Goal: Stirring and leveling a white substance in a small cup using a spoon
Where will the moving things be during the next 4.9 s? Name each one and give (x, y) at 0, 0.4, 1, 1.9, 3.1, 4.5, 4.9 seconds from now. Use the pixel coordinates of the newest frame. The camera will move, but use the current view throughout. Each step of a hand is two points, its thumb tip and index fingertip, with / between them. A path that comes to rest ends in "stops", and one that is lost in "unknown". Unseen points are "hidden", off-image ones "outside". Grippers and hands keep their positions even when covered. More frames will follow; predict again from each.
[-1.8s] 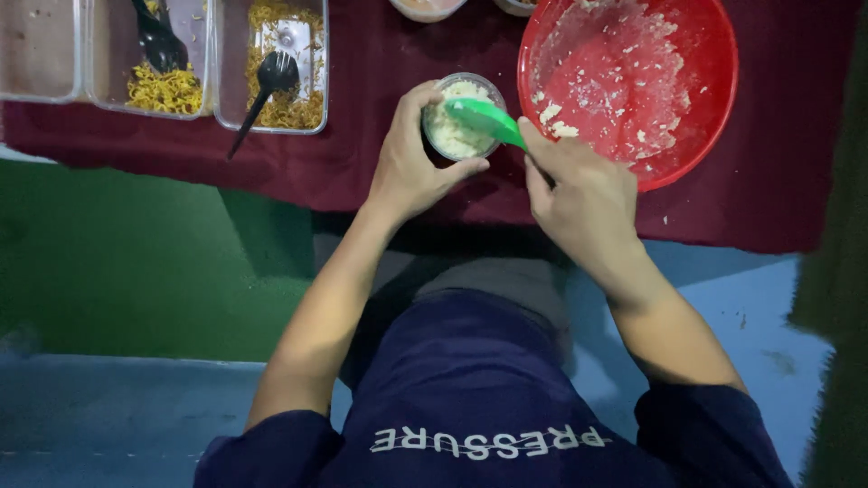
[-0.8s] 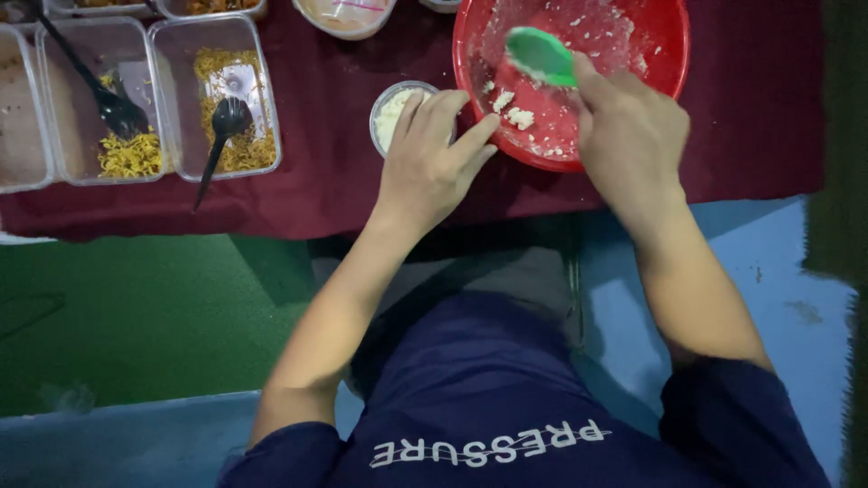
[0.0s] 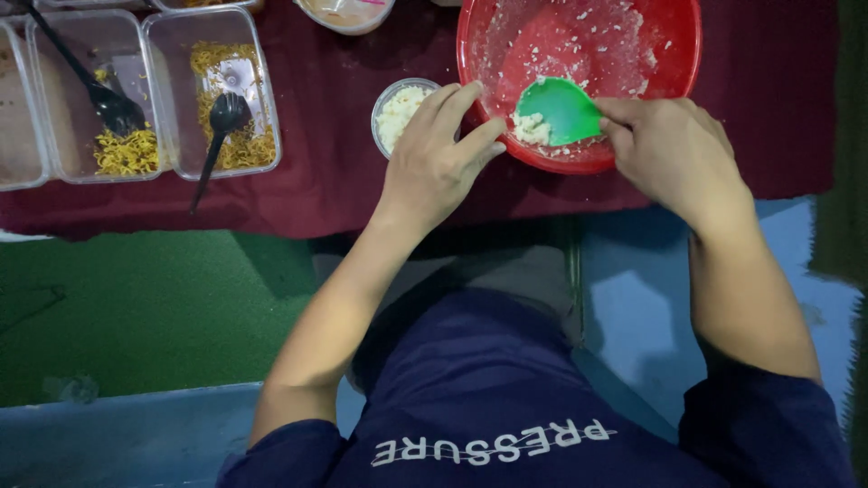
green plastic spoon: (572, 115) (559, 107) (458, 112) (451, 146) (455, 138) (451, 125) (459, 135)
small clear cup of white food: (411, 118) (411, 118) (415, 127) (417, 126) (428, 136) (433, 129) (435, 139)
left hand: (500, 137)/(493, 122) (494, 133)/(501, 119) (433, 177)/(372, 100) (449, 178)/(386, 88) (443, 181)/(395, 101) (444, 177)/(410, 92) (443, 182)/(416, 95)
right hand: (615, 123)/(596, 106) (598, 113)/(576, 106) (505, 152)/(482, 101) (497, 171)/(484, 151) (485, 145)/(486, 139) (479, 142)/(498, 146) (487, 145)/(505, 156)

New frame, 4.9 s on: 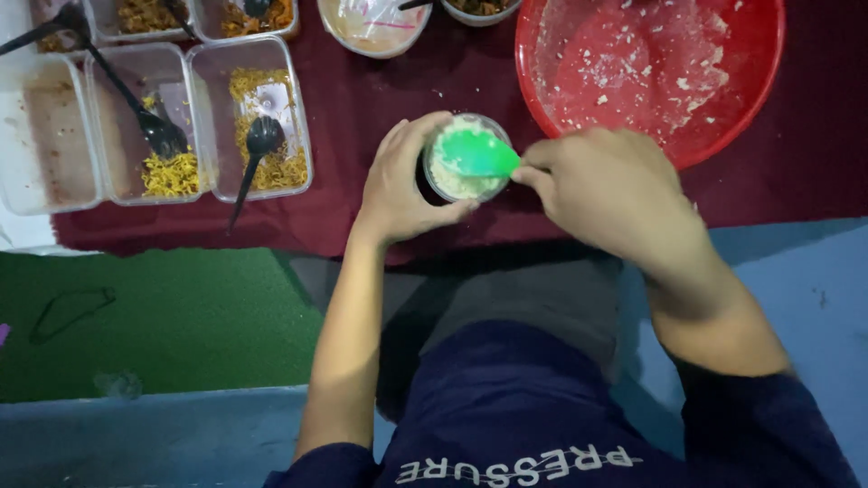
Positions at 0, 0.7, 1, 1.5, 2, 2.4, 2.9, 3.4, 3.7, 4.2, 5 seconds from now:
green plastic spoon: (491, 157) (504, 162) (505, 158) (495, 183) (502, 170) (536, 153) (555, 163) (560, 166) (554, 171) (551, 175) (495, 176)
small clear cup of white food: (467, 160) (469, 161) (471, 163) (464, 152) (465, 151) (463, 140) (463, 140) (463, 140) (463, 140) (463, 140) (464, 150)
left hand: (474, 202)/(447, 117) (472, 211)/(450, 128) (473, 210)/(450, 127) (466, 201)/(445, 116) (471, 196)/(438, 104) (479, 192)/(454, 158) (493, 224)/(508, 202) (468, 180)/(482, 161) (460, 158)/(474, 149) (452, 172)/(437, 161) (491, 197)/(427, 101)
right hand: (520, 168)/(539, 177) (529, 170)/(535, 172) (533, 167)/(533, 166) (527, 201)/(523, 195) (529, 183)/(521, 179) (567, 172)/(556, 160) (582, 186)/(574, 173) (588, 192)/(581, 177) (584, 197)/(576, 180) (580, 199)/(573, 183) (529, 188)/(555, 199)

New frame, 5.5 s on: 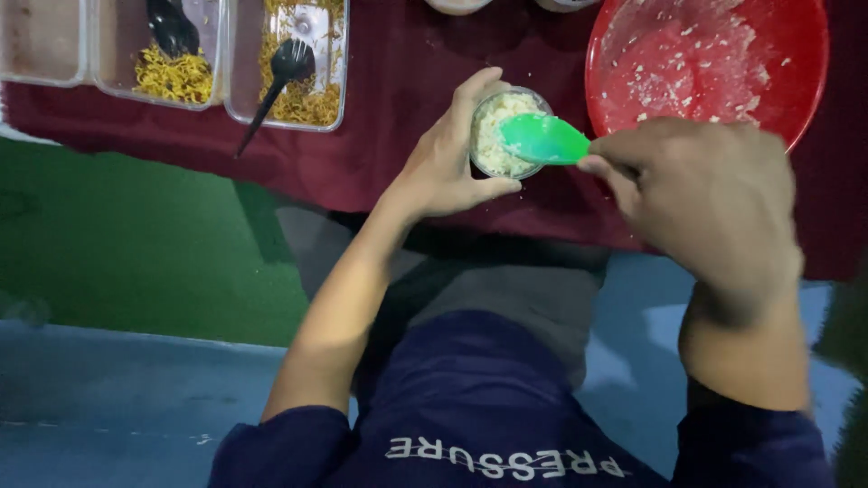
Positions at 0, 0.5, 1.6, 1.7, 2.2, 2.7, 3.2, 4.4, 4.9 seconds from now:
green plastic spoon: (559, 142) (545, 131) (553, 135) (554, 122) (548, 136) (560, 137) (541, 123) (526, 127) (553, 144)
right hand: (582, 167)/(610, 171) (576, 142)/(591, 140) (590, 134)/(587, 138) (586, 129)/(590, 132) (582, 154)/(584, 148) (585, 160)/(604, 145) (574, 115)/(589, 121) (562, 116)/(590, 128) (590, 148)/(594, 139)

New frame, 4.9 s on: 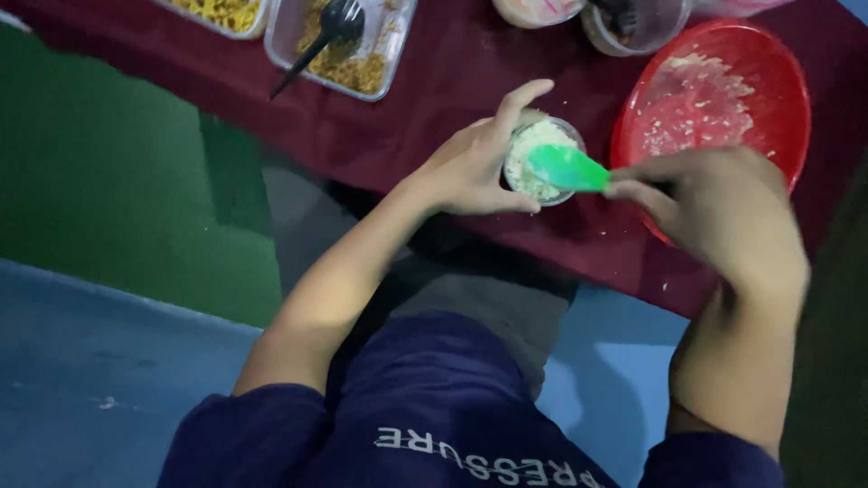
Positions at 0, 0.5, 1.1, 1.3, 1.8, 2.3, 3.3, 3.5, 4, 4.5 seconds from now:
green plastic spoon: (580, 172) (572, 154) (573, 149) (595, 167) (600, 170) (599, 178) (577, 163) (584, 164) (572, 168) (574, 166)
small clear cup of white food: (544, 161) (545, 163) (545, 163) (545, 160) (552, 160) (551, 157) (551, 157) (550, 157) (556, 145) (548, 145)
left hand: (535, 215)/(546, 84) (533, 216)/(551, 87) (535, 213)/(552, 83) (532, 213)/(549, 82) (531, 206)/(561, 80) (537, 214)/(556, 82) (537, 204)/(551, 81) (538, 205)/(550, 82) (544, 197)/(549, 76) (539, 196)/(539, 76)
right hand: (616, 185)/(618, 177) (601, 165)/(616, 166) (609, 148)/(611, 152) (638, 174)/(627, 176) (624, 210)/(613, 189) (619, 211)/(612, 198) (604, 192)/(591, 190) (619, 186)/(600, 184) (597, 199)/(581, 193) (600, 203)/(583, 172)

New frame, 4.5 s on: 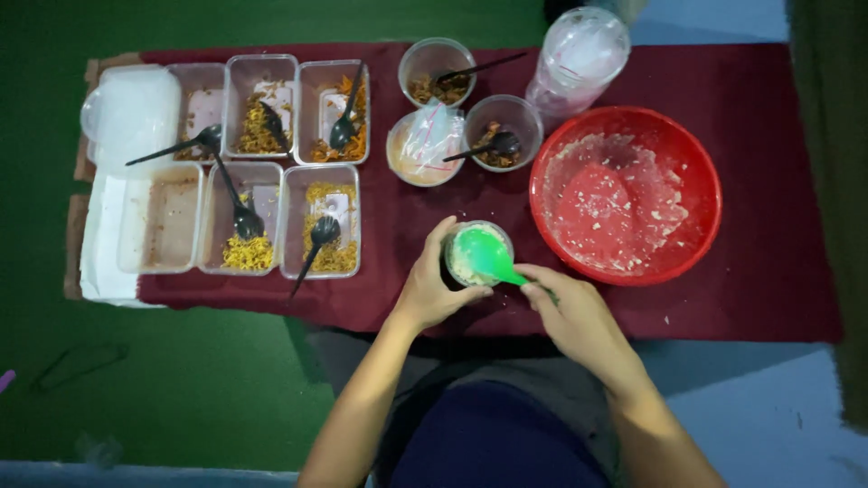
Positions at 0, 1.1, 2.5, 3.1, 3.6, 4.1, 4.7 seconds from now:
green plastic spoon: (499, 264) (495, 263) (486, 249) (486, 264) (487, 255) (494, 261) (493, 264)
right hand: (529, 284)/(511, 264) (523, 280)/(514, 267) (513, 264)/(507, 261) (511, 275)/(502, 272) (513, 274)/(502, 264) (517, 286)/(505, 273) (516, 286)/(502, 275)

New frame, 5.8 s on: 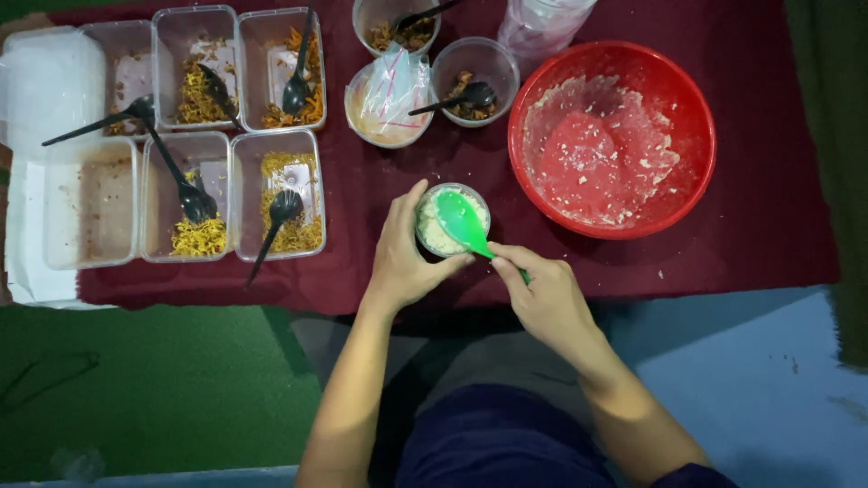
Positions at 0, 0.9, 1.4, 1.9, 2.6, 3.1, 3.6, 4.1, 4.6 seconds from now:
left hand: (472, 263)/(426, 181) (471, 265)/(430, 182) (473, 267)/(428, 186) (471, 262)/(430, 184) (469, 261)/(428, 191) (472, 262)/(433, 196) stops

